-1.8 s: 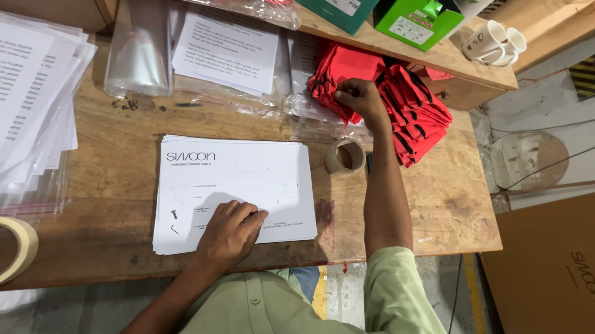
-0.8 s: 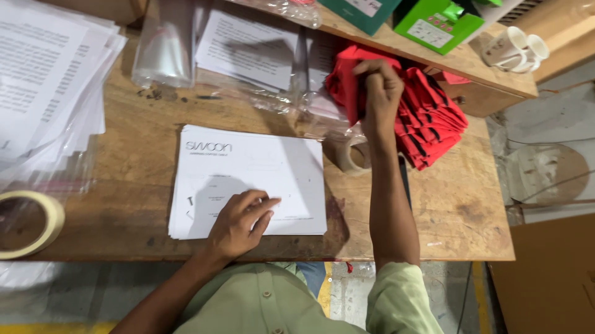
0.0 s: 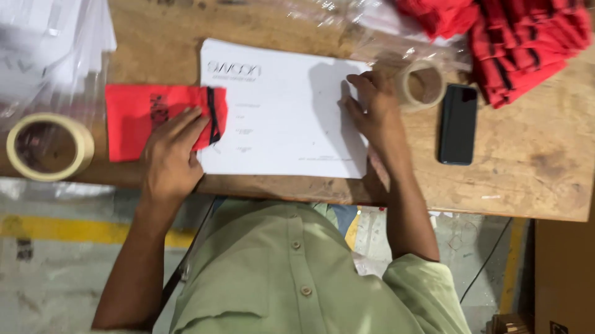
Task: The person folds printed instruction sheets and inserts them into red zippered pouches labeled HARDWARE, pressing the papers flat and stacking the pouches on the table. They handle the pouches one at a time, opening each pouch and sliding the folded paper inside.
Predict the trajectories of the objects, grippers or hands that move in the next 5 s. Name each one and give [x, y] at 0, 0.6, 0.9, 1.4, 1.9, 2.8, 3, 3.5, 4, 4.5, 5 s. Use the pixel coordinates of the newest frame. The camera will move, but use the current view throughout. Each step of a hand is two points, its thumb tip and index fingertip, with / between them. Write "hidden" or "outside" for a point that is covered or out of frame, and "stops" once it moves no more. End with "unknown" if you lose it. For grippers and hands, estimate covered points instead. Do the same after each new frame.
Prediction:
Swoon coffee table diagram sheet: [284, 111] [284, 111] [284, 111] [285, 105] [284, 106] [292, 117] [290, 117] [280, 118] [278, 110] [289, 120] [252, 70]
Swoon text instruction sheet: hidden hidden hidden hidden hidden hidden hidden outside outside [282, 11] [387, 109]
left hand: [187, 151]/[201, 116] [269, 174]/[279, 126] [271, 170]/[274, 142] [273, 166]/[273, 155] [275, 173]/[277, 150] [263, 145]/[260, 140] [260, 153]/[254, 151] [252, 157]/[243, 154] [249, 156]/[242, 155] [254, 144]/[250, 132] [238, 127]/[230, 129]
right hand: [347, 100]/[350, 78] [323, 169]/[312, 133] [327, 172]/[327, 126] [376, 149]/[386, 130] [359, 153]/[372, 130] [379, 191]/[412, 167] [360, 149]/[362, 143] [306, 5]/outside outside [375, 56]/[368, 44] [421, 134]/[428, 137]

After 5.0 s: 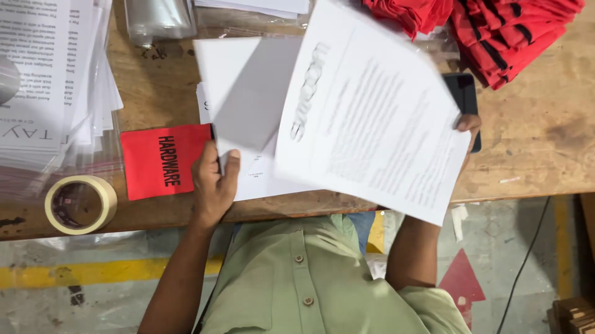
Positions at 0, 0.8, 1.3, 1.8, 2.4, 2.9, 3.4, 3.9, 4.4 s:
Swoon coffee table diagram sheet: [244, 97] [272, 147] [318, 153] [326, 159] [307, 155] stops
Swoon text instruction sheet: [372, 116] [339, 139] [358, 91] [393, 107] hidden hidden hidden hidden hidden
left hand: [239, 154]/[231, 157] [290, 203]/[291, 174] [314, 218]/[319, 175] [232, 152]/[210, 125] [226, 146]/[228, 134] [231, 150]/[229, 136] [227, 151]/[228, 133] stops
right hand: [419, 128]/[426, 130] [386, 98]/[380, 86] [360, 153]/[359, 140] [391, 155]/[389, 144] [385, 145]/[382, 138] [380, 146]/[374, 135] [382, 140]/[376, 130] [383, 135]/[377, 124] [379, 131]/[373, 122]

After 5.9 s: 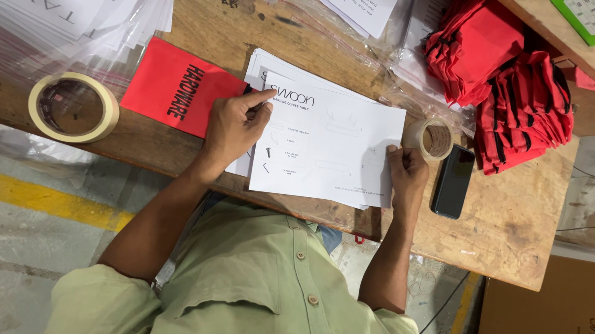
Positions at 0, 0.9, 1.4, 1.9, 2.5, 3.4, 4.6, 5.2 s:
Swoon coffee table diagram sheet: [327, 139] [331, 126] [339, 123] [308, 127] [301, 124] [299, 125] [298, 113] [305, 120]
left hand: [271, 105]/[273, 90] [265, 93]/[257, 60] [263, 90]/[260, 78] [271, 102]/[270, 97] [270, 103]/[271, 96] [268, 98]/[268, 94] [270, 92]/[266, 59] [276, 79]/[259, 30]
right hand: [392, 147]/[392, 155] [383, 169]/[386, 154] [361, 162]/[369, 155] [332, 182]/[323, 139] [311, 175]/[293, 144] [288, 191]/[303, 130] [307, 169]/[338, 146] [352, 110]/[347, 123]

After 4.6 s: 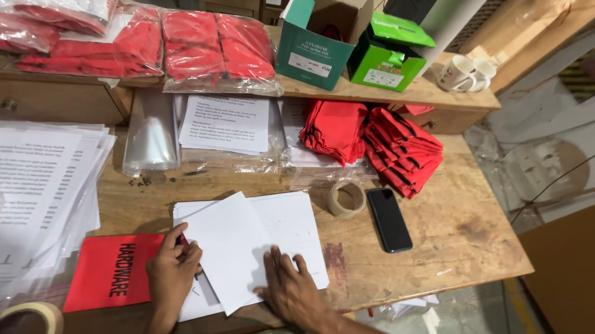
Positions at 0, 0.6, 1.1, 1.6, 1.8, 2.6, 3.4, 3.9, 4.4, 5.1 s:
Swoon coffee table diagram sheet: [228, 249] [238, 250] [256, 200] [247, 223] [246, 220] [250, 220] [248, 231] [242, 233] stops
left hand: [199, 246]/[187, 225] [199, 235]/[172, 211] [237, 265]/[229, 246] [246, 274]/[245, 269] [249, 271]/[246, 269] [248, 266]/[245, 264] [237, 271]/[238, 264] [239, 271]/[236, 264] [238, 269]/[238, 259] [236, 271]/[244, 257]
right hand: [258, 289]/[272, 255] [269, 223]/[274, 233] [281, 216]/[288, 200] [293, 231]/[320, 202] [266, 252]/[263, 229] [293, 227]/[302, 211] [288, 249]/[264, 225] [269, 255]/[244, 242] stops

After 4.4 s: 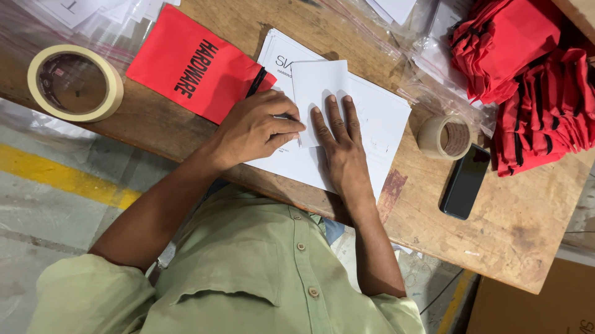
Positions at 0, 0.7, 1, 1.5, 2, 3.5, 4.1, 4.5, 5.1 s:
Swoon coffee table diagram sheet: [320, 100] [319, 101] [320, 100] [321, 100] [331, 95] [325, 101] [318, 106] [332, 107] [346, 131]
left hand: [296, 137]/[302, 128] [291, 136]/[308, 128] [288, 133]/[309, 129] [284, 128]/[307, 127] [288, 122]/[313, 123] [286, 127]/[308, 127] [285, 128]/[306, 129] [287, 124]/[311, 128] [271, 95]/[277, 69]
right hand: [327, 144]/[312, 110] [328, 143]/[313, 108] [324, 139]/[313, 108] [352, 152]/[374, 115] [342, 161]/[342, 130] [358, 143]/[354, 108] [353, 104]/[352, 70] [358, 167]/[359, 140] [368, 99]/[374, 83]

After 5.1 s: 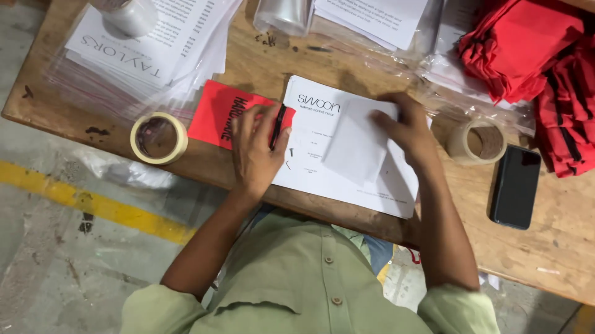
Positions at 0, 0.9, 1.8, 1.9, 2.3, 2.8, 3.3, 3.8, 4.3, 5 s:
red HARDWARE zippered pouch: [237, 117] [311, 120] [310, 116] [308, 115] [311, 111] [319, 110] [310, 115] [312, 120] [306, 119] [284, 116]
Swoon coffee table diagram sheet: [356, 147] [341, 168] [341, 168] [341, 168] [341, 168] [341, 168] [341, 168] [341, 168] [341, 168] [342, 148]
left hand: [284, 128]/[284, 107] [343, 152]/[344, 142] [338, 154]/[334, 152] [336, 153]/[331, 154] [342, 159]/[339, 144] [321, 157]/[314, 148] [311, 167]/[303, 157] [305, 171]/[302, 159] [320, 146]/[316, 143] [309, 137]/[302, 136]
right hand: [372, 116]/[376, 102] [350, 137]/[342, 153] [352, 137]/[348, 156] [352, 138]/[353, 160] [348, 144]/[342, 150] [353, 138]/[350, 155] [350, 133]/[350, 148] [351, 133]/[351, 148] [389, 137]/[392, 131] [341, 152]/[354, 149]

